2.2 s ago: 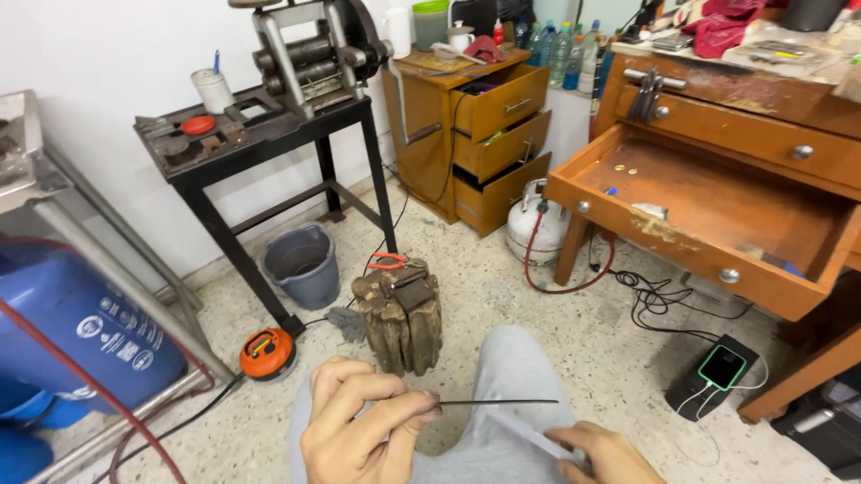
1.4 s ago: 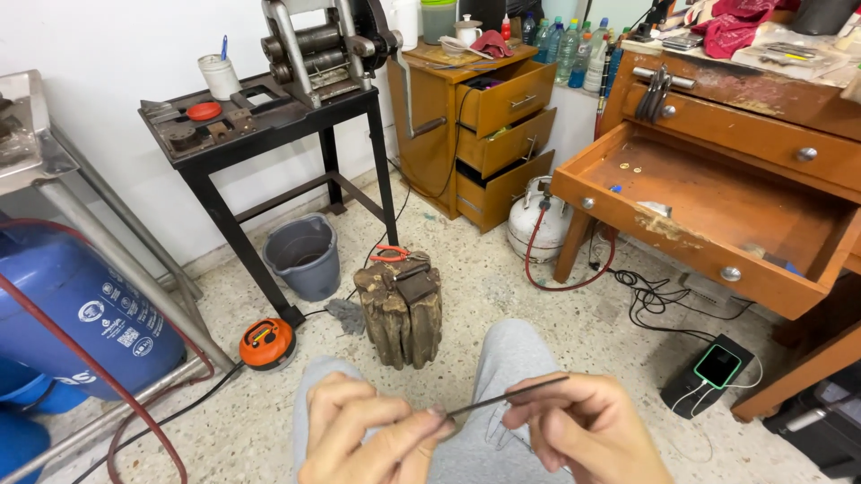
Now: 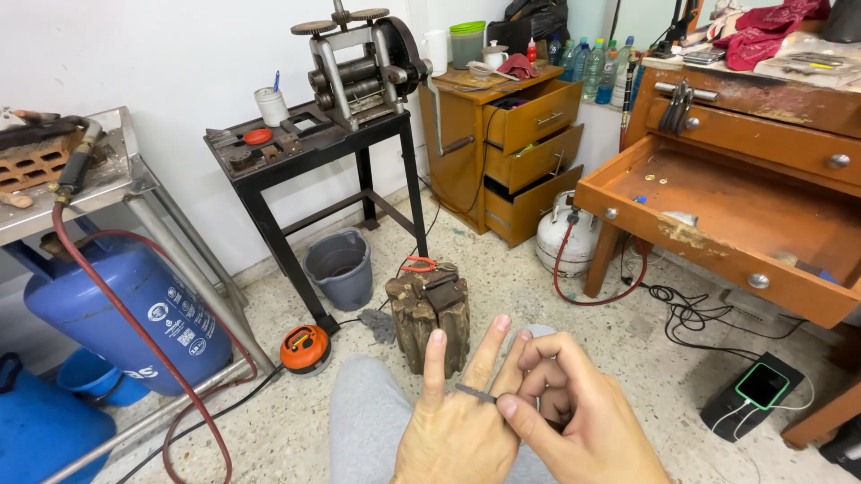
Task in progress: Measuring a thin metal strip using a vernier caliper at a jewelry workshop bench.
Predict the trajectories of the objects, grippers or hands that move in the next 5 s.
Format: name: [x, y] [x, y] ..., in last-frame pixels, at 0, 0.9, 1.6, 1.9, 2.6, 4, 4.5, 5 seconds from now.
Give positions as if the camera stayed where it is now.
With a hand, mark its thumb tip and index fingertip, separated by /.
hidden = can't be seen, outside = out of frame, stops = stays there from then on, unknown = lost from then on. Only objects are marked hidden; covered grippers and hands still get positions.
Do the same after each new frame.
thin dark metal strip: [500, 402] [491, 399] [440, 365] [437, 364] [429, 418] [388, 453] [391, 462] [390, 460]
silver vernier caliper: [547, 423] [547, 423] [526, 412] [495, 349] [291, 449] [333, 442] [313, 462] [296, 465]
left hand: [519, 410]/[532, 364] [488, 375]/[495, 361] [437, 374]/[449, 354] [432, 383]/[444, 361] [421, 427]/[433, 409] [393, 434]/[402, 438] [392, 440]/[398, 452] [389, 449]/[399, 448]
right hand: [504, 402]/[520, 376] [558, 409]/[557, 401] [564, 424]/[568, 411] [551, 365]/[551, 348] [458, 426]/[447, 377] [457, 429]/[460, 370] [459, 449]/[464, 379] [459, 448]/[459, 381]

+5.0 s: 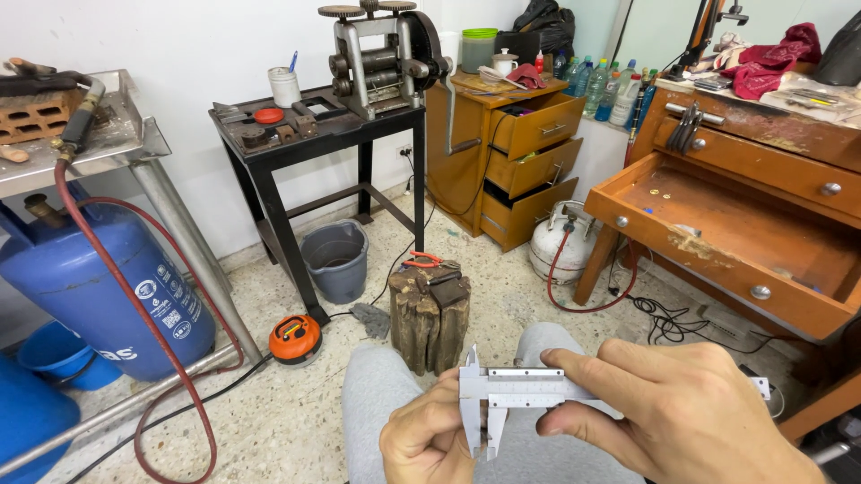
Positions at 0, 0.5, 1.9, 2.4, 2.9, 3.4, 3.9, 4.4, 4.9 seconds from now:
thin dark metal strip: [483, 433] [495, 351] [491, 426] [493, 457] [500, 450] [510, 335] [496, 331] [499, 344] [519, 444]
silver vernier caliper: [585, 389] [579, 328] [574, 378] [588, 397] [587, 389] [569, 341] [548, 359] [557, 358] [586, 382]
left hand: [487, 421]/[487, 422] [483, 385]/[486, 366] [487, 406]/[498, 409] [489, 412]/[495, 442] [495, 424]/[499, 426] [482, 389]/[487, 374] [476, 382]/[484, 371] [476, 394]/[489, 378] [489, 412]/[501, 408]
right hand: [547, 424]/[548, 358] [547, 342]/[574, 358] [541, 415]/[537, 349] [550, 433]/[552, 364] [553, 427]/[551, 369] [538, 356]/[577, 375] [515, 378]/[550, 390] [524, 382]/[550, 376] [550, 418]/[568, 375]

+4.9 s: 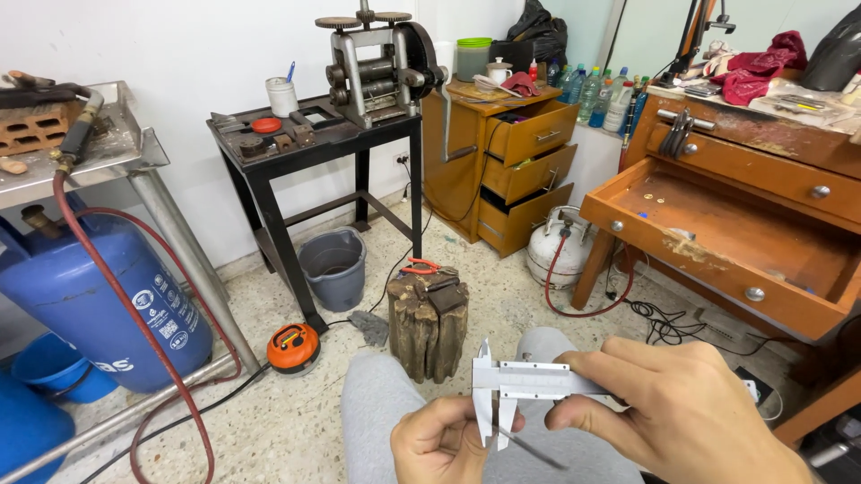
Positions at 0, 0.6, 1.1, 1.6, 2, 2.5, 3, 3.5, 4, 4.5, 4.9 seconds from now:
thin dark metal strip: [522, 445] [503, 461] [502, 461] [527, 337] [512, 329] [512, 330] [508, 354] [514, 329] [556, 398] [546, 432] [542, 430]
silver vernier caliper: [587, 382] [599, 400] [598, 398] [575, 368] [560, 371] [561, 367] [593, 366] [574, 467] stops
left hand: [492, 413]/[503, 410] [495, 410]/[506, 423] [493, 409]/[505, 421] [500, 406]/[501, 403] [491, 398]/[498, 396] [492, 399]/[496, 396] [492, 389]/[494, 394] [496, 390]/[497, 396] outside/[542, 420] outside/[571, 416] outside/[561, 424]
right hand: [552, 419]/[568, 376] [558, 432]/[563, 365] [556, 432]/[559, 369] [542, 388]/[593, 398] [526, 390]/[572, 406] [527, 380]/[574, 398] [581, 364]/[582, 364] [578, 412]/[571, 397] [565, 400]/[572, 427] [551, 430]/[566, 452] [548, 426]/[563, 448]

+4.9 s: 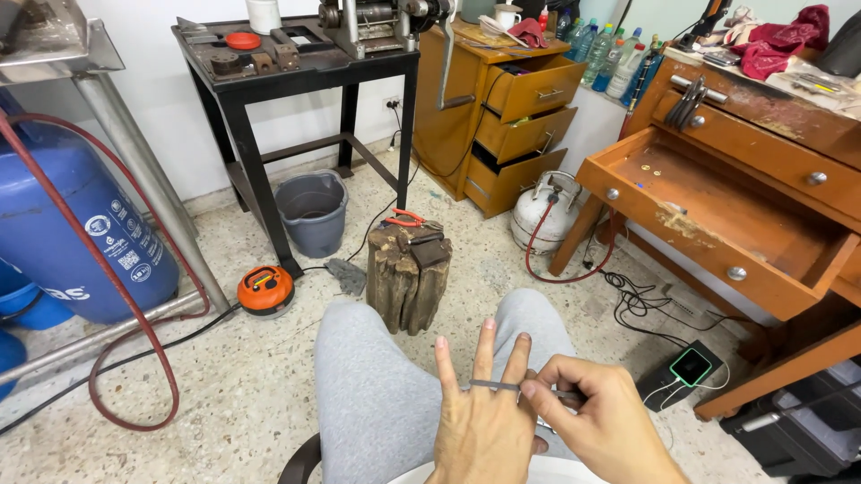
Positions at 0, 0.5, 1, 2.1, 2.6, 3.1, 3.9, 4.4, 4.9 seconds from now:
thin dark metal strip: [522, 389] [519, 384] [517, 380] [492, 380] [493, 379] [492, 376] [520, 350] [506, 369] [548, 342]
left hand: [546, 447]/[538, 383] [533, 439]/[535, 360] [531, 428]/[538, 346] [526, 438]/[544, 360] [527, 439]/[512, 406] [534, 443]/[512, 408] [518, 416]/[516, 332] [523, 417]/[516, 334] [523, 384]/[510, 310]
right hand: [528, 385]/[540, 408] [525, 384]/[539, 402] [522, 382]/[536, 396] [494, 379]/[510, 386] [493, 377]/[515, 388] [494, 374]/[514, 385] [532, 354]/[533, 371] [513, 370]/[522, 388] [556, 344]/[563, 373]

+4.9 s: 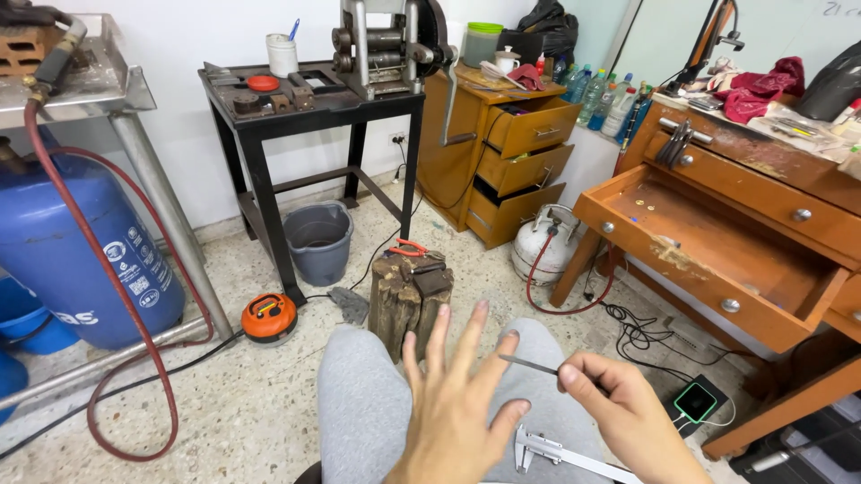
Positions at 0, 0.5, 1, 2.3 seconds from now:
thin dark metal strip: [549, 371] [530, 377] [533, 384] [542, 415]
left hand: [526, 411]/[513, 338] [485, 365]/[489, 368] [471, 375]/[475, 366] [531, 428]/[537, 422]
right hand: [557, 372]/[564, 402] [563, 393]/[552, 380] [609, 419]/[603, 398] [584, 410]/[584, 361]

